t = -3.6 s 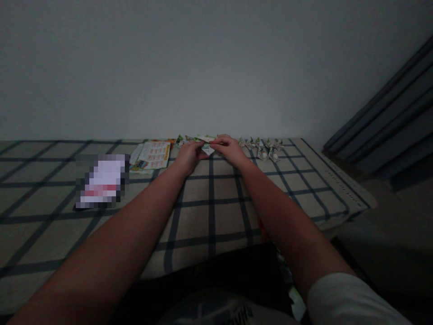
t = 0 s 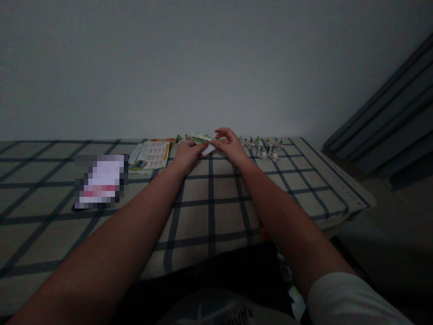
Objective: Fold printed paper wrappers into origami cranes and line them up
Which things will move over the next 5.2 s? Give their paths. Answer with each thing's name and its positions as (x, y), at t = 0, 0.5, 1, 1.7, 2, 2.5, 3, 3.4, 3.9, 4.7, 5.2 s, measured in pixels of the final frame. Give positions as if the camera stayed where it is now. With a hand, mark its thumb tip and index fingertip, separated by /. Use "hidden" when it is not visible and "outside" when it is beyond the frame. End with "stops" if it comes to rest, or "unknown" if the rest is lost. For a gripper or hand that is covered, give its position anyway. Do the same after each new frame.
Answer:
left hand: (209, 144)/(207, 146) (210, 146)/(207, 148) (206, 145)/(204, 146) (207, 138)/(205, 141) (210, 140)/(208, 143) (210, 142)/(207, 143) (209, 140)/(206, 142) (206, 138)/(205, 140) (207, 137)/(205, 142) (197, 128)/(200, 136) (207, 137)/(204, 143)
right hand: (210, 142)/(213, 134) (211, 140)/(211, 144) (209, 145)/(208, 143) (212, 136)/(214, 134) (208, 141)/(212, 144) (208, 141)/(213, 143) (209, 139)/(211, 142) (209, 137)/(212, 144) (209, 140)/(216, 144) (214, 134)/(215, 143) (215, 134)/(219, 144)

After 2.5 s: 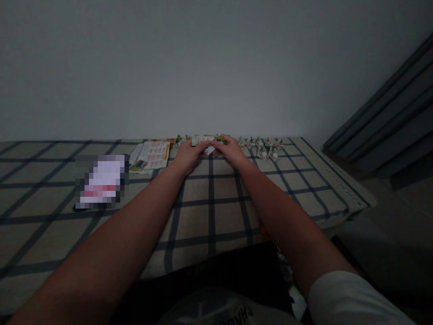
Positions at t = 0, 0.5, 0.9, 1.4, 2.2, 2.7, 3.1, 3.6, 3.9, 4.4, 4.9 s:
left hand: (211, 142)/(208, 143) (210, 140)/(207, 142) (207, 138)/(206, 140) (207, 137)/(205, 142) (197, 128)/(200, 136) (207, 137)/(204, 143) (205, 138)/(201, 140) (201, 144)/(200, 133) (211, 146)/(206, 138) (209, 141)/(206, 141) (209, 146)/(206, 134)
right hand: (208, 141)/(213, 143) (209, 139)/(212, 142) (209, 137)/(212, 144) (209, 140)/(216, 144) (214, 134)/(215, 143) (215, 134)/(219, 144) (217, 135)/(216, 138) (220, 140)/(218, 137) (222, 139)/(220, 136) (215, 138)/(217, 138) (213, 139)/(214, 137)

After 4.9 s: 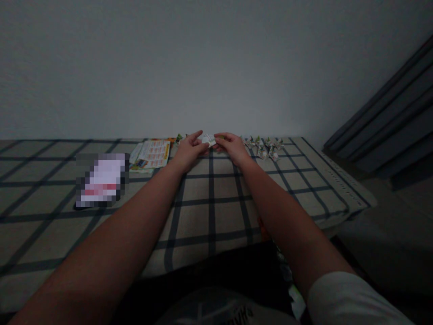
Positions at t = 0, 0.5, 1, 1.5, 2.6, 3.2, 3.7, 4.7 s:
left hand: (209, 145)/(206, 134) (213, 148)/(209, 149) (214, 146)/(208, 151) (214, 144)/(210, 149) (209, 142)/(204, 153) (208, 141)/(199, 152) (209, 143)/(202, 152) (205, 138)/(197, 147)
right hand: (213, 139)/(214, 137) (211, 141)/(213, 129) (213, 137)/(217, 143) (212, 139)/(213, 142) (209, 142)/(212, 146) (208, 145)/(209, 148) (208, 147)/(210, 150) (209, 149)/(208, 149)

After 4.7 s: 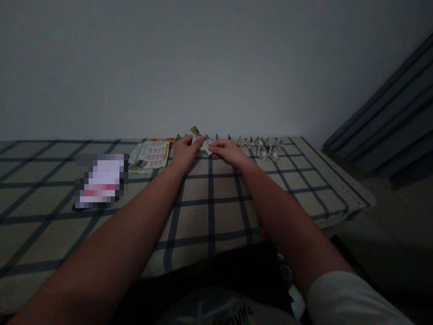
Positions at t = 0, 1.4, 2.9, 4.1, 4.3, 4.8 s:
left hand: (204, 138)/(196, 148) (192, 130)/(196, 137) (207, 140)/(205, 137) (212, 146)/(209, 137) (209, 146)/(207, 135) (205, 138)/(205, 135)
right hand: (208, 149)/(208, 149) (208, 151)/(211, 153) (209, 143)/(212, 143) (209, 141)/(213, 142) (212, 144)/(212, 137) (216, 145)/(207, 141)

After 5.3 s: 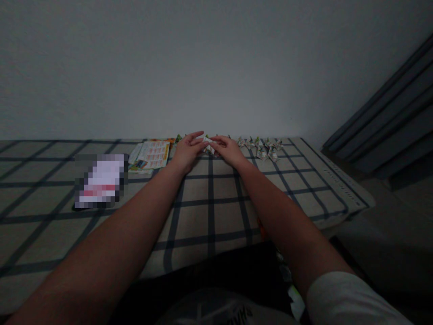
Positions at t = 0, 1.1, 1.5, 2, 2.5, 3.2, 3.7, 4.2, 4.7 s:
left hand: (209, 144)/(204, 133) (208, 138)/(207, 143) (209, 141)/(207, 142) (209, 141)/(208, 139) (208, 142)/(208, 138) (207, 139)/(207, 142) (207, 140)/(206, 144) (206, 138)/(205, 141) (210, 141)/(210, 145)
right hand: (208, 143)/(209, 142) (212, 140)/(216, 143) (212, 140)/(216, 144) (212, 139)/(216, 142) (215, 136)/(218, 139) (214, 136)/(218, 139) (212, 138)/(216, 140) (209, 141)/(213, 144) (209, 140)/(213, 144)

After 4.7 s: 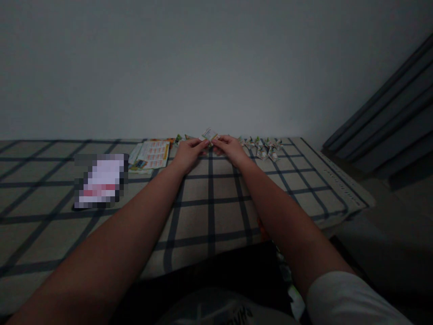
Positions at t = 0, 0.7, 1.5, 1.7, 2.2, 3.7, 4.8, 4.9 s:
folded printed paper wrapper: (209, 137) (210, 138) (209, 138) (208, 139) (209, 140) (211, 144) (209, 146) (209, 146)

